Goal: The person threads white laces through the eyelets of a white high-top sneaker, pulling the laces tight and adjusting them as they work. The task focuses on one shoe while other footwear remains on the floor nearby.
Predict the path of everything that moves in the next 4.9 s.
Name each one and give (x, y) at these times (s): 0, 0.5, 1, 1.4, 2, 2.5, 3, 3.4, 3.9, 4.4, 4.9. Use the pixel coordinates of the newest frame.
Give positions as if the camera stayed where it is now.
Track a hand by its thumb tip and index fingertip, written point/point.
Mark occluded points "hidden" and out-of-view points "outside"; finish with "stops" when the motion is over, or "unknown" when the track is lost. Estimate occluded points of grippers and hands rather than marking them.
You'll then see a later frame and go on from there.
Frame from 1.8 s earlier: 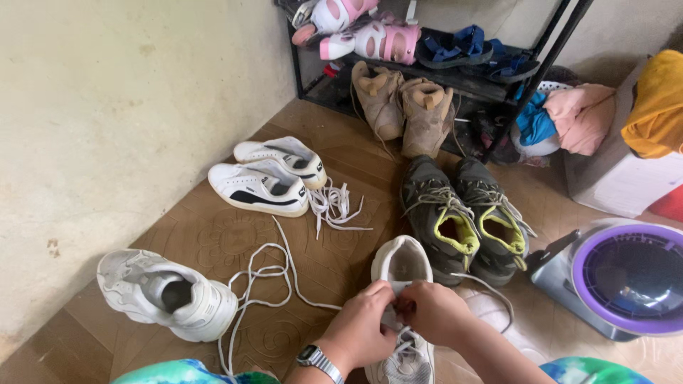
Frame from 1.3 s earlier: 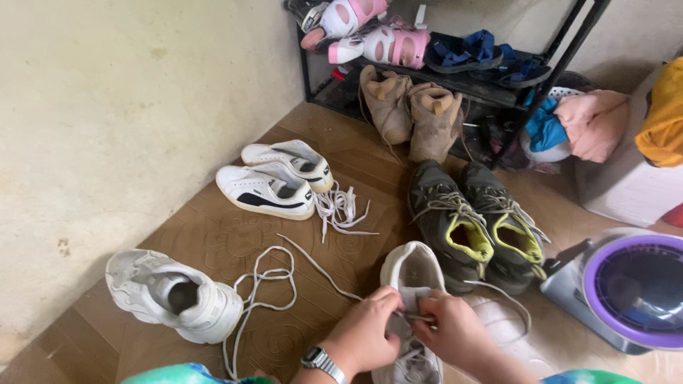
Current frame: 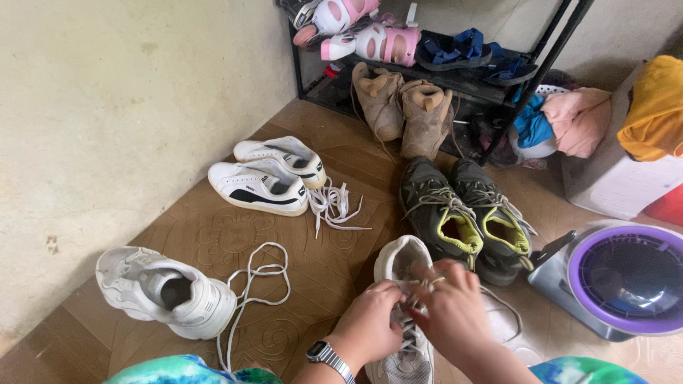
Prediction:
white high-top sneaker: (403, 313) (403, 311) (399, 313) (395, 309) (401, 313) (407, 314) (391, 309) (398, 310) (397, 311) (398, 304) (380, 303)
white shoelace: (411, 309) (427, 314) (411, 316) (410, 317) (404, 313) (406, 313) (378, 303) (400, 319) (363, 318) (399, 327) (446, 307)
left hand: (395, 326)/(400, 308) (386, 318)/(393, 311) (401, 310)/(397, 313) (405, 328)/(387, 325) (392, 292)/(392, 277) (398, 293)/(400, 306) (363, 279)/(357, 288) (404, 311)/(396, 296) (293, 253)/(277, 253) (404, 287)/(404, 280) (433, 289)/(418, 288)
right hand: (414, 312)/(410, 283) (538, 282)/(546, 271) (408, 300)/(428, 297) (419, 293)/(428, 278) (412, 297)/(418, 297) (428, 288)/(431, 286) (425, 295)/(422, 292) (415, 294)/(415, 290) (418, 291)/(417, 286) (427, 302)/(431, 301) (562, 248)/(520, 243)

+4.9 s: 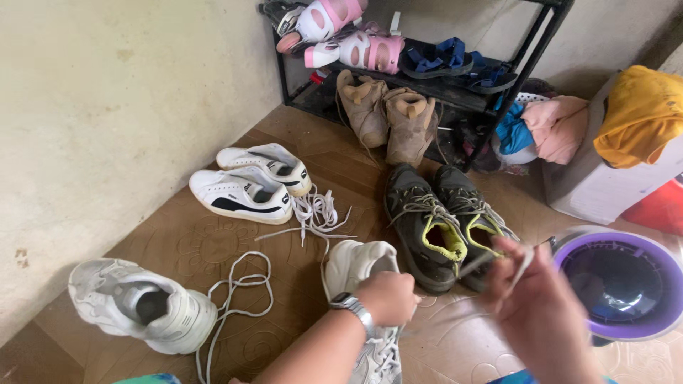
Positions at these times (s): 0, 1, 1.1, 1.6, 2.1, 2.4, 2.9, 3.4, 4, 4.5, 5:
white high-top sneaker: (367, 315) (386, 321) (387, 321) (390, 320) (393, 320) (390, 321) (379, 321) stops
white shoelace: (432, 320) (404, 326) (403, 325) (413, 324) (404, 337) (397, 344) (389, 344) (391, 341) (391, 343) (395, 346) (389, 343)
left hand: (420, 300)/(405, 299) (395, 279)/(407, 260) (393, 272)/(405, 263) (410, 313)/(417, 310) (378, 307)/(383, 276) (397, 326)/(399, 305) (394, 315)/(388, 305) (399, 308)/(392, 308) (401, 307)/(394, 307) (402, 305)/(395, 302) (402, 301)/(396, 309)
right hand: (545, 259)/(505, 254) (437, 330)/(431, 325) (439, 323)/(435, 323) (406, 333)/(414, 293) (423, 337)/(424, 326) (406, 343)/(409, 331) (407, 344)/(404, 335) (411, 343)/(406, 333) (405, 344)/(406, 337) (396, 339)/(398, 329) (390, 335)/(391, 319)

